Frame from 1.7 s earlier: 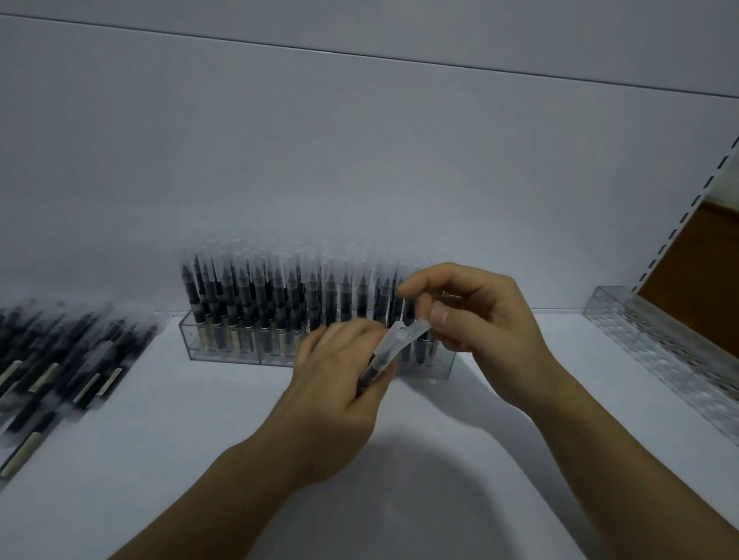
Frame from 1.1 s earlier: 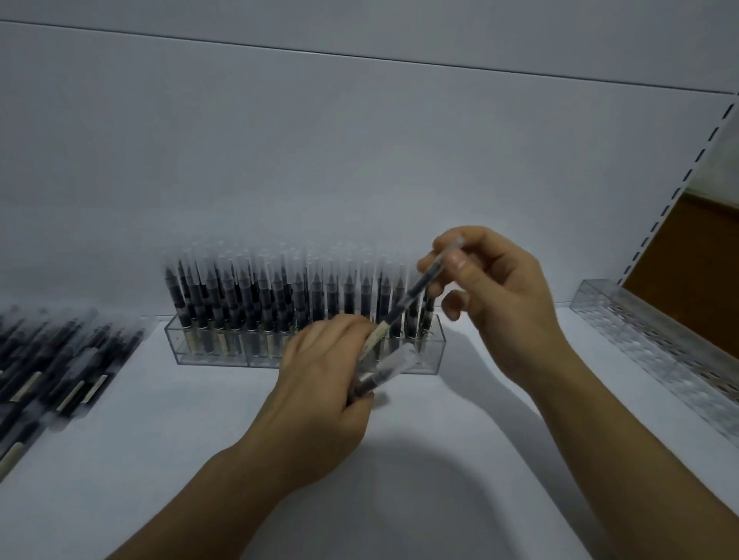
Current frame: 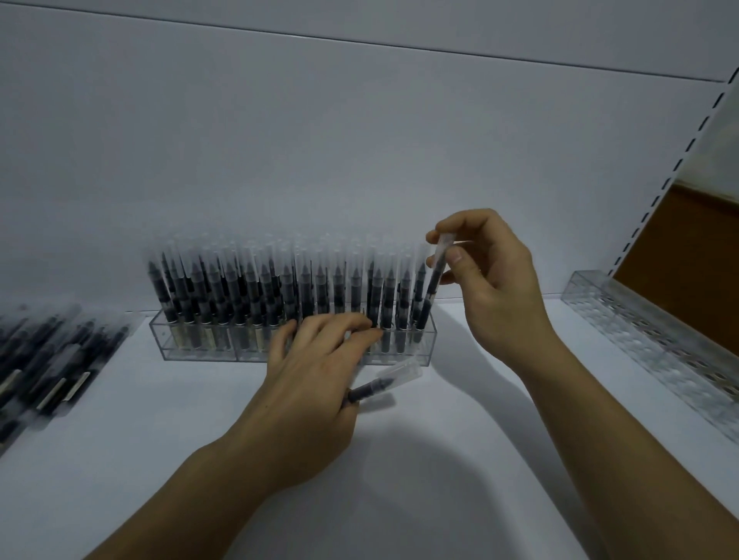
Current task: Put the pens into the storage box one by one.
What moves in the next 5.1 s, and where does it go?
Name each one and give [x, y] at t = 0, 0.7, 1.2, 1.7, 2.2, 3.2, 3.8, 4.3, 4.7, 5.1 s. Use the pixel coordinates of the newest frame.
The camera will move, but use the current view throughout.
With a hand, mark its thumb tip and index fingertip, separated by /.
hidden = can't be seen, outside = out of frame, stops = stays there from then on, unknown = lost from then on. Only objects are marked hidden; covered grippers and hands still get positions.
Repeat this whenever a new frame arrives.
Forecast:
clear pen rack full of pens: [293, 337] [292, 335] [294, 332] [293, 314] stops
clear plastic pen rack with holes: [658, 344] [658, 344] [658, 344] [658, 344] [658, 344] [636, 346] [449, 384] [352, 371] [383, 365] [382, 356]
black pen with clear cap: [432, 289] [421, 299] [415, 288] [415, 288] [415, 288] hidden hidden hidden hidden hidden
black pen with clear cap: [363, 393] [364, 382] [348, 371] [350, 352] [353, 364] [381, 367] [256, 307] [204, 324] [228, 344] [226, 318]
left hand: [342, 386]/[384, 328] [339, 376]/[369, 321] [332, 363]/[354, 304] [333, 353]/[349, 292] [332, 361]/[350, 299] [369, 347]/[387, 364] [286, 303]/[294, 316] [267, 332]/[230, 352] [275, 376]/[266, 353] [272, 396]/[255, 336]
right hand: [452, 251]/[441, 231] [431, 266]/[424, 247] [442, 251]/[430, 243] [438, 258]/[431, 247] [441, 277]/[432, 263] [629, 343]/[632, 313] [448, 383]/[437, 328] [333, 371]/[330, 329] [362, 396]/[366, 336] [362, 372]/[355, 308]

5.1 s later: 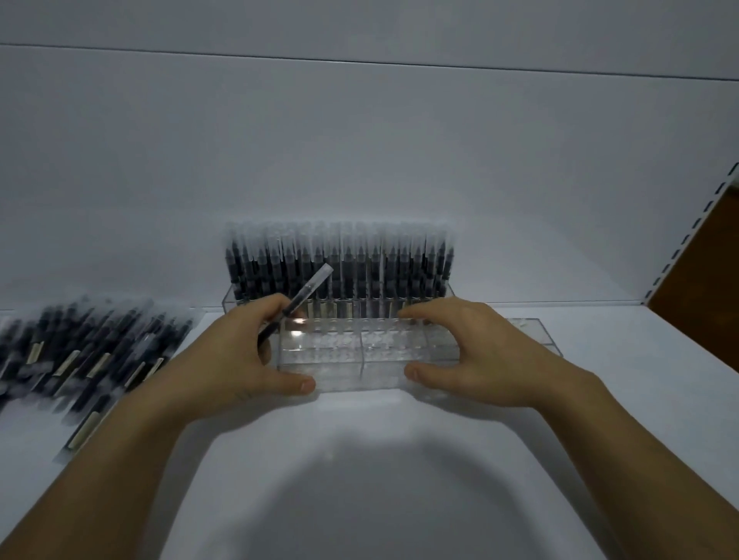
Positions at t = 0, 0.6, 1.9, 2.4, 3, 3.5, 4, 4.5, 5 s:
clear plastic pen rack with holes: [420, 353] [409, 367] [402, 369] [398, 376] [378, 370] [366, 377] stops
black pen with clear cap: [286, 312] [289, 343] [279, 295] [253, 315] [213, 327] stops
bunch of black pens: hidden hidden hidden hidden hidden hidden hidden [66, 342] [46, 329]
left hand: [320, 385]/[305, 331] [311, 384]/[297, 348] [299, 391]/[295, 347] [300, 389]/[291, 353] [273, 390]/[263, 357] [219, 383]/[221, 340] [58, 317]/[30, 336] [105, 330]/[44, 330] [75, 336]/[49, 341]
right hand: [402, 367]/[395, 308] [396, 395]/[403, 358] [334, 261]/[330, 234] [289, 287]/[277, 250] [311, 305]/[303, 277] [304, 329]/[292, 327] [225, 413]/[196, 397] [221, 425]/[200, 415] [215, 427]/[196, 425]

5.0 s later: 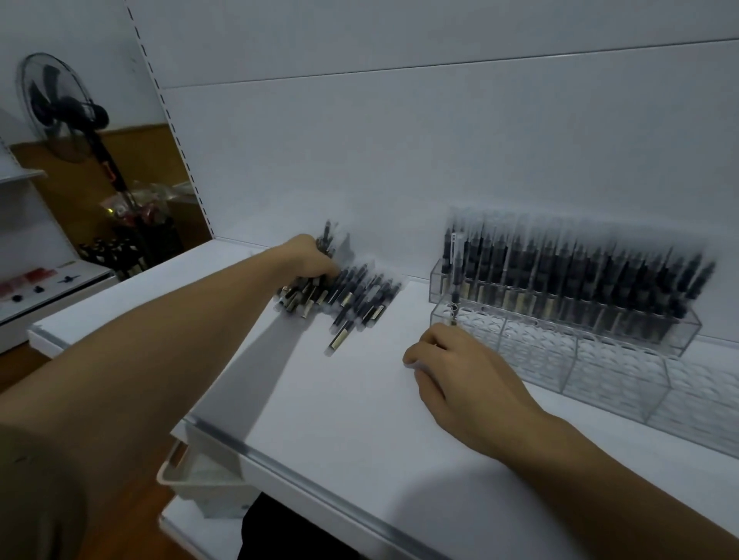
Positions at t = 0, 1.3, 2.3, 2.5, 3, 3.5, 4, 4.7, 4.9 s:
bunch of black pens: [320, 266] [406, 281] [437, 299] [434, 298] [391, 280] [410, 296] [395, 288] [407, 285] [408, 288]
black pen with clear cap: hidden hidden [452, 311] [456, 309] [529, 280] [582, 284] [558, 263] [497, 279] [493, 284]
left hand: [332, 275]/[320, 274] [437, 290]/[427, 283] [464, 316]/[466, 294] [455, 312]/[463, 292] [416, 283]/[410, 272] [437, 301]/[433, 291] [425, 282]/[422, 296] [437, 277]/[429, 279] [434, 284]/[430, 283]
right hand: [420, 366]/[406, 359] [481, 314]/[471, 314] [481, 285]/[477, 285] [499, 274]/[489, 280] [591, 244]/[583, 251] [622, 222]/[603, 255] [586, 253]/[586, 232] [497, 269]/[492, 234] [490, 273]/[489, 233]

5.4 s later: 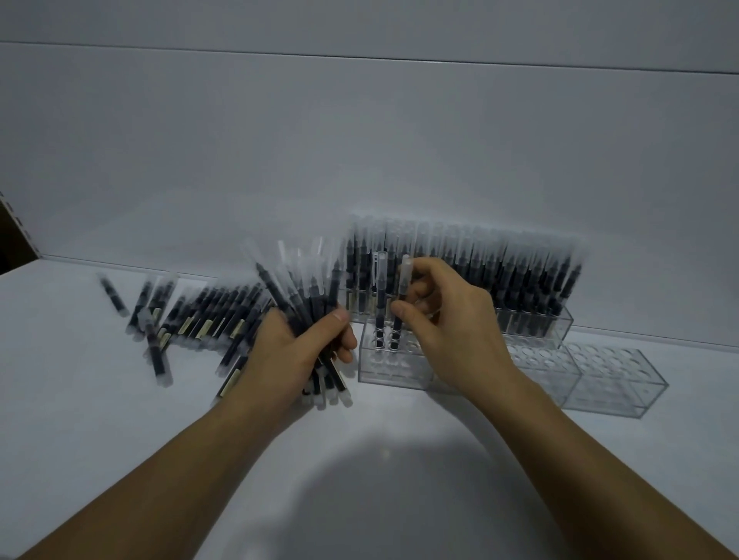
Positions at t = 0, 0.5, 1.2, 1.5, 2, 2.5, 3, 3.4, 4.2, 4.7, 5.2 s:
bunch of black pens: [309, 321] [324, 330] [341, 343] [343, 339] [297, 309] [310, 313] [313, 312] [317, 313] [344, 331] [320, 314] [320, 315]
black pen with clear cap: hidden hidden [397, 314] [407, 306] [446, 286] [428, 291] [416, 305] [417, 307] [426, 306] stops
black pen with clear cap: hidden hidden hidden hidden hidden hidden hidden hidden [386, 333] [463, 288] [460, 289]
left hand: [348, 311]/[356, 329] [360, 327]/[364, 332] [373, 350]/[378, 366] [377, 346]/[383, 347] [335, 304]/[342, 304] [349, 314]/[347, 316] [344, 314]/[350, 316] [352, 318]/[356, 319] [380, 346]/[386, 327] [354, 318]/[360, 323] [349, 319]/[353, 320]
right hand: [394, 302]/[398, 273] [408, 280]/[422, 262] [439, 278]/[430, 266] [425, 289]/[421, 284] [463, 266]/[461, 256] [435, 267]/[429, 251] [411, 291]/[409, 280] [411, 296]/[418, 289] [396, 308]/[404, 297] [496, 245]/[493, 246] [475, 257]/[480, 250]

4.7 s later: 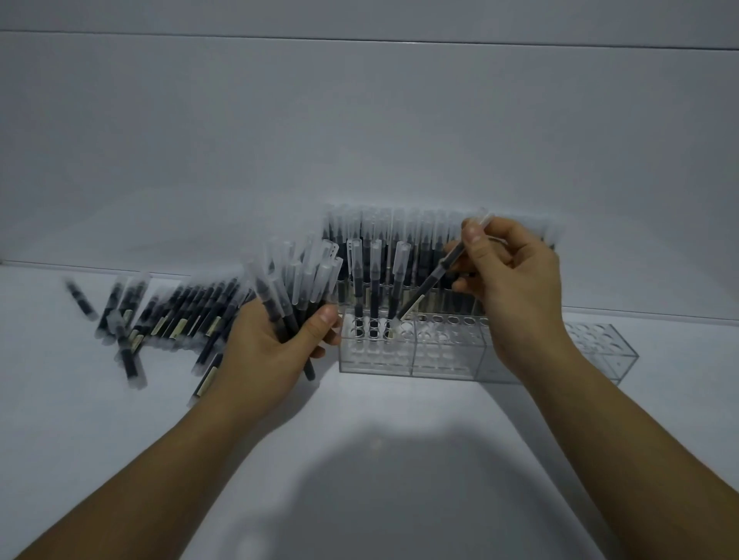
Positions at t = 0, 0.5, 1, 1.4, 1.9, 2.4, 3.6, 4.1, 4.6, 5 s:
bunch of black pens: [294, 306] [296, 307] [302, 314] [303, 315] [308, 320] [267, 302] [278, 304] [287, 306] [289, 310] [281, 308]
black pen with clear cap: [439, 272] [435, 273] [422, 286] [417, 294] [420, 289] hidden hidden hidden hidden hidden
black pen with clear cap: hidden hidden hidden hidden [344, 324] [383, 285] [368, 295] [367, 302] stops
black pen with clear cap: hidden hidden hidden hidden hidden hidden hidden [341, 293] [392, 289] [414, 270]
left hand: [329, 308]/[337, 313] [325, 309]/[331, 311] [339, 315]/[347, 310] [339, 317]/[341, 316] [356, 334]/[355, 312] [309, 289]/[312, 309] [305, 296]/[309, 296] [325, 303]/[330, 298] [332, 311]/[332, 296] [327, 305]/[324, 301]
right hand: [469, 228]/[466, 229] [449, 240]/[454, 234] [422, 255]/[431, 245] [412, 272]/[417, 262] [360, 301]/[368, 288] [427, 253]/[414, 249] [377, 259]/[377, 238] [377, 270]/[386, 243] [420, 245]/[436, 226] [439, 233]/[451, 215]

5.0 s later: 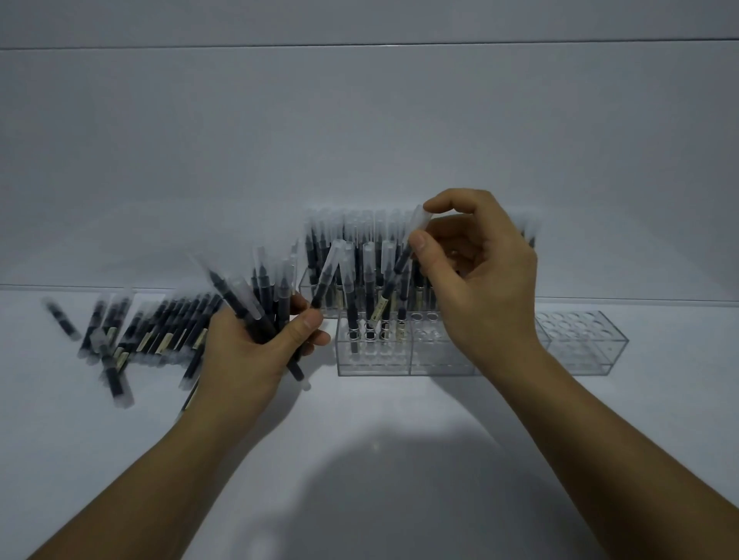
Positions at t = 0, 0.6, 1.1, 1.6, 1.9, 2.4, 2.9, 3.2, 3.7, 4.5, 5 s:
bunch of black pens: [266, 316] [266, 316] [267, 318] [269, 316] [270, 319] [278, 322] [273, 321] [263, 320] [264, 317] [271, 320] [282, 327]
black pen with clear cap: [396, 270] [372, 296] [370, 297] [372, 299] [370, 303] [369, 304] [369, 304] [369, 304] [369, 304] [369, 304] hidden
black pen with clear cap: [318, 298] [321, 299] [324, 301] [326, 299] [324, 302] [333, 310] [395, 261] [416, 262] [386, 288] [387, 302] hidden
black pen with clear cap: hidden hidden hidden hidden hidden hidden [304, 304] [312, 305] [315, 307] [324, 309] [340, 312]
left hand: [312, 311]/[309, 307] [315, 312]/[309, 309] [319, 313]/[315, 312] [318, 313]/[314, 311] [318, 313]/[314, 314] [325, 320]/[321, 321] [311, 311]/[315, 297] [299, 309]/[304, 300] [301, 308]/[303, 303] [311, 316]/[314, 308] [322, 320]/[331, 307]
right hand: [418, 232]/[429, 214] [382, 260]/[383, 236] [373, 256]/[372, 233] [374, 261]/[373, 239] [376, 265]/[371, 244] [348, 287]/[361, 250] [423, 232]/[433, 204] [434, 232]/[437, 190] [391, 261]/[390, 231] [395, 268]/[394, 242] [358, 300]/[360, 257]

